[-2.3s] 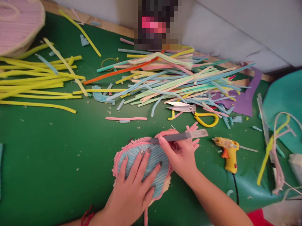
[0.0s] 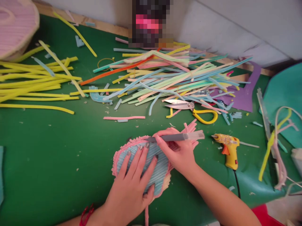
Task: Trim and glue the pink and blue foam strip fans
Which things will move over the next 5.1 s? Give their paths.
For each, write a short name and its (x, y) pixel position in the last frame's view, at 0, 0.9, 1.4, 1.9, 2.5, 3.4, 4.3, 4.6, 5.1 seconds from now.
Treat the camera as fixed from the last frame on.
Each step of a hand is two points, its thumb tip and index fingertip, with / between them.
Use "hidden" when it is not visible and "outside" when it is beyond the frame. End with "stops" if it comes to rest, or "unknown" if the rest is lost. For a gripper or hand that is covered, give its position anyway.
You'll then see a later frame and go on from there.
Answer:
gray pen with clear cap: (176, 137) (155, 136) (160, 139) (172, 143) (185, 149) (192, 147) (192, 148) (196, 146) (199, 152)
left hand: (155, 183)/(156, 158) (154, 183)/(154, 158) (154, 183)/(155, 158) (155, 183)/(156, 157) (154, 183)/(156, 158) (155, 182)/(157, 158) (159, 179)/(163, 155) stops
right hand: (157, 138)/(153, 139) (138, 141)/(135, 144) (143, 141)/(140, 143) (154, 142)/(149, 142) (165, 143)/(161, 143) (173, 142)/(169, 142) (172, 141)/(169, 142) (175, 140)/(173, 141) (177, 143)/(176, 143)

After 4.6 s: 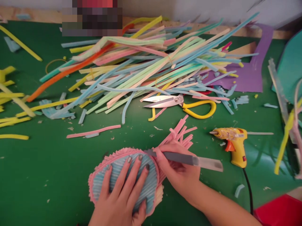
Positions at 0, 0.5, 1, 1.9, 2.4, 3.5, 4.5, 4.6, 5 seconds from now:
gray pen with clear cap: (183, 159) (186, 169) (196, 191) (195, 208) (191, 211) (180, 204) (200, 220) (199, 209) (193, 207)
right hand: (158, 152)/(154, 154) (160, 156)/(156, 159) (170, 168)/(166, 175) (167, 175)/(164, 181) (164, 178)/(161, 186) (160, 181)/(156, 186) (174, 190)/(174, 205) (174, 186)/(171, 194) (170, 184)/(167, 195)

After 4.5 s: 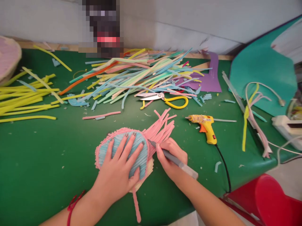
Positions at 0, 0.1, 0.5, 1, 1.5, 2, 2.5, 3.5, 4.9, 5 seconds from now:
gray pen with clear cap: (173, 159) (172, 152) (169, 154) (157, 131) (163, 131) (166, 144) (168, 150) (170, 159) (179, 179) (181, 174)
right hand: (157, 146)/(156, 153) (157, 143)/(155, 146) (154, 142)/(153, 150) (143, 129)/(142, 131) (147, 128)/(148, 131) (152, 138)/(150, 140) (153, 143)/(152, 146) (156, 148)/(152, 149) (162, 162)/(162, 171) (164, 156)/(162, 163)

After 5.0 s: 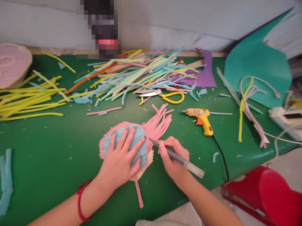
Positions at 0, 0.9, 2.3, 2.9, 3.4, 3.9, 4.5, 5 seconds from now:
gray pen with clear cap: (176, 157) (162, 137) (163, 137) (163, 140) (169, 142) (165, 159) (171, 161) (174, 167)
right hand: (161, 143)/(159, 148) (150, 130)/(150, 135) (150, 131)/(150, 133) (150, 131)/(150, 135) (156, 133)/(158, 143) (154, 151)/(152, 151) (160, 149)/(158, 153) (163, 154)/(161, 161)

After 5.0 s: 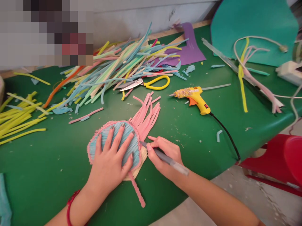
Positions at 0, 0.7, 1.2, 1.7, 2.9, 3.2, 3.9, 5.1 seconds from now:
gray pen with clear cap: (164, 158) (162, 156) (160, 150) (165, 162) (171, 158) (167, 177) (165, 178) (168, 179)
left hand: (130, 154)/(133, 135) (131, 153)/(136, 137) (130, 154)/(135, 135) (130, 154)/(136, 135) (136, 159)/(135, 136) stops
right hand: (150, 146)/(148, 154) (148, 144)/(147, 150) (146, 142)/(145, 145) (149, 149)/(153, 165) (155, 146)/(156, 158) (154, 163)/(153, 173) (151, 163)/(151, 177) (154, 165)/(152, 180)

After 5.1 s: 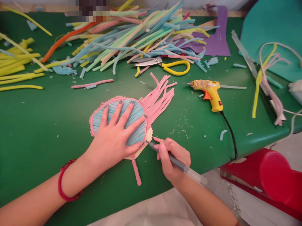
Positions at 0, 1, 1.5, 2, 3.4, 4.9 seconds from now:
gray pen with clear cap: (176, 162) (165, 160) (164, 161) (168, 160) (196, 145) (140, 173)
right hand: (162, 146)/(159, 160) (147, 155)/(146, 158) (147, 155)/(145, 160) (150, 152)/(150, 159) (184, 134)/(179, 136) (127, 164)/(120, 167)

